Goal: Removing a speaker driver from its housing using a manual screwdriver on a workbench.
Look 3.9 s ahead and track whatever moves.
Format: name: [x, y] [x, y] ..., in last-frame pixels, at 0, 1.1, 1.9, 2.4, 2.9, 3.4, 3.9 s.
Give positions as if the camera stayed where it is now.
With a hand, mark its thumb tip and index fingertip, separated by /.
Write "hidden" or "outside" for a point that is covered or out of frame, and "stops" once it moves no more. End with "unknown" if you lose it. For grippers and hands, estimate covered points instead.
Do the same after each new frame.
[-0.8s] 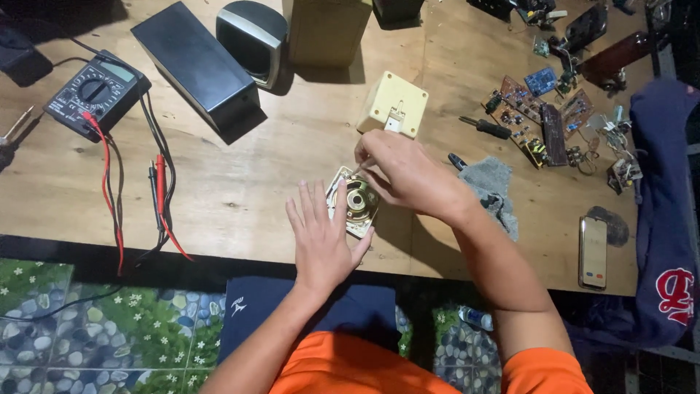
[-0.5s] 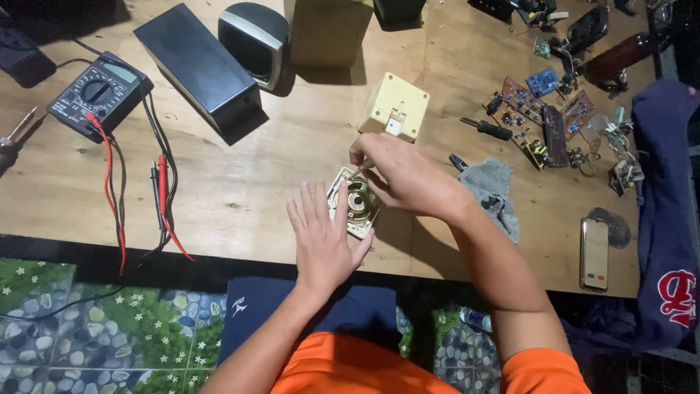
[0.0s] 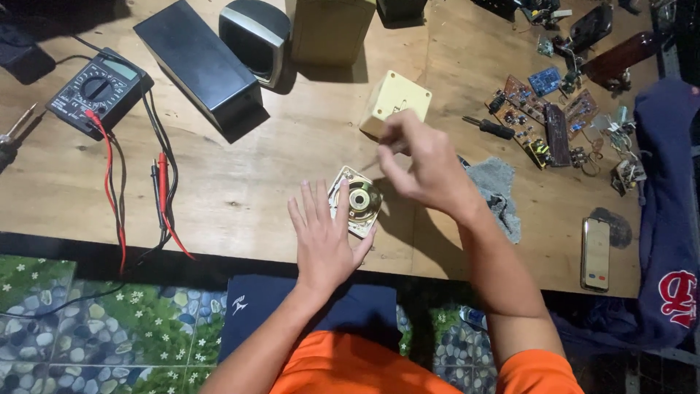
round metal speaker driver: [360, 199] [359, 200] [357, 194] [393, 168] [392, 169] [416, 174] [430, 178]
small thin metal screwdriver: [370, 165] hidden [436, 205] hidden hidden hidden hidden
left hand: [373, 230]/[345, 183] [371, 240]/[331, 184] stops
right hand: [381, 148]/[384, 134] [357, 222]/[357, 189] [366, 217]/[361, 202] [402, 177]/[407, 165] [402, 173]/[397, 172] [429, 177]/[421, 170] [398, 213]/[391, 202]

